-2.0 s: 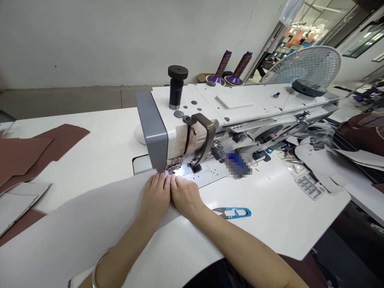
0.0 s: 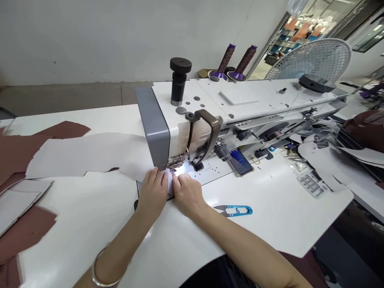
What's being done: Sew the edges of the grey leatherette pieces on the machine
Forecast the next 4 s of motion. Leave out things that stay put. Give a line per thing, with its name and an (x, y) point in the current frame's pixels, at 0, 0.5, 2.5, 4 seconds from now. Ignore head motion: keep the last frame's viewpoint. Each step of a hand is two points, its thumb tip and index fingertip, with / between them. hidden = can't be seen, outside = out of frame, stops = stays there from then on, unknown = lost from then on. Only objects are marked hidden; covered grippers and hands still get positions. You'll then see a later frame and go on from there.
grey leatherette piece: (93, 156) (98, 148) (108, 160) (91, 165)
right hand: (177, 184)/(174, 183) (176, 184)/(173, 182) (175, 173)/(174, 173) (177, 183)/(173, 180)

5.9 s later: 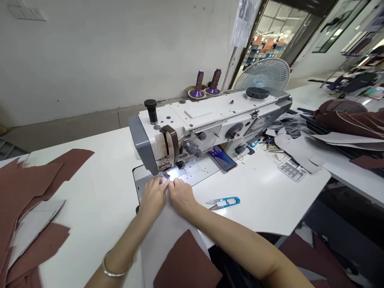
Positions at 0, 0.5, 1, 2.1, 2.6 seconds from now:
left hand: (163, 188)/(169, 183) (157, 190)/(160, 179) (153, 203)/(153, 200) (137, 181)/(144, 169) (144, 167)/(151, 159)

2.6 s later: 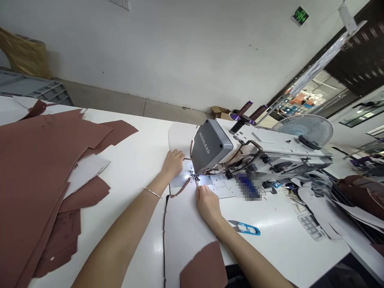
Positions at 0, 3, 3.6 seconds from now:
grey leatherette piece: (187, 230) (191, 236) (168, 251)
left hand: (179, 160)/(185, 156) (164, 168)/(168, 163) (163, 169)/(167, 163)
right hand: (201, 190)/(199, 194) (281, 213)/(279, 212) (182, 213)/(178, 212)

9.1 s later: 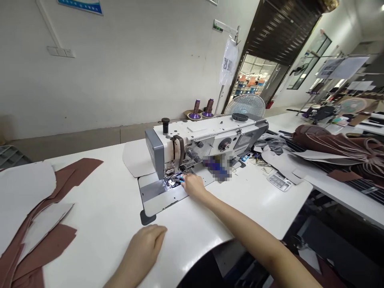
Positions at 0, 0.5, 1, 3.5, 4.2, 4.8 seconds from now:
blue thread snips: (181, 180) (179, 178) (182, 182) (212, 199) (207, 194) (238, 198)
small metal bobbin: hidden hidden hidden hidden (203, 201) (187, 197)
left hand: (163, 235)/(170, 236) (174, 192)/(175, 188) (171, 185)/(169, 184) (195, 198)/(192, 195) (206, 194)/(201, 200) (188, 191)/(187, 195)
right hand: (182, 183)/(182, 178) (179, 180)/(179, 179) (183, 183)/(181, 182) (212, 198)/(208, 190) (209, 196)/(207, 202) (217, 193)/(214, 187)

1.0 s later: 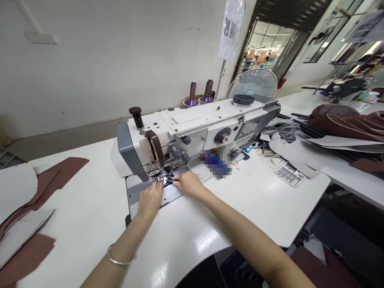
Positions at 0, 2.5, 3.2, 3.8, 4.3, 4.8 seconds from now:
blue thread snips: (175, 180) (205, 204) (199, 197) (238, 197) stops
small metal bobbin: hidden hidden (194, 207) (177, 200) (158, 184) hidden
left hand: (161, 185)/(160, 183) (183, 205)/(183, 197) (197, 199)/(193, 204) (177, 194)/(177, 197) (162, 186)/(162, 189) (164, 193)/(166, 196)
right hand: (175, 183)/(173, 181) (205, 204)/(200, 194) (201, 201)/(199, 207) (212, 195)/(209, 187) (167, 187)/(166, 183) (167, 188)/(169, 187)

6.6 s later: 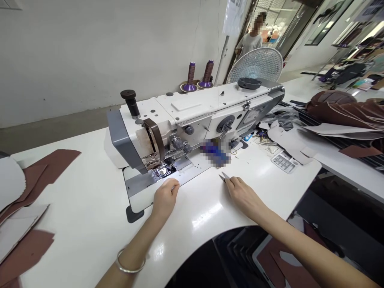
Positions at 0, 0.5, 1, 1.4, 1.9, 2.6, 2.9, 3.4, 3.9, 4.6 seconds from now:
blue thread snips: (229, 182) (181, 168) (177, 166) (173, 168) (175, 169) (170, 172) (170, 173) (169, 176) (197, 178) (235, 181)
left hand: (176, 186)/(180, 188) (180, 191)/(184, 194) (179, 193)/(183, 192) (156, 182)/(157, 179) (155, 181)/(157, 178) (155, 179)/(157, 178) (158, 178)/(158, 175) (159, 179)/(164, 177) (170, 183)/(174, 180) (182, 186)/(185, 187)
right hand: (233, 187)/(226, 184) (181, 174)/(178, 169) (177, 172)/(174, 167) (174, 172)/(169, 169) (177, 174)/(172, 172) (170, 175)/(168, 170) (170, 176)/(168, 169) (170, 179)/(166, 172) unknown

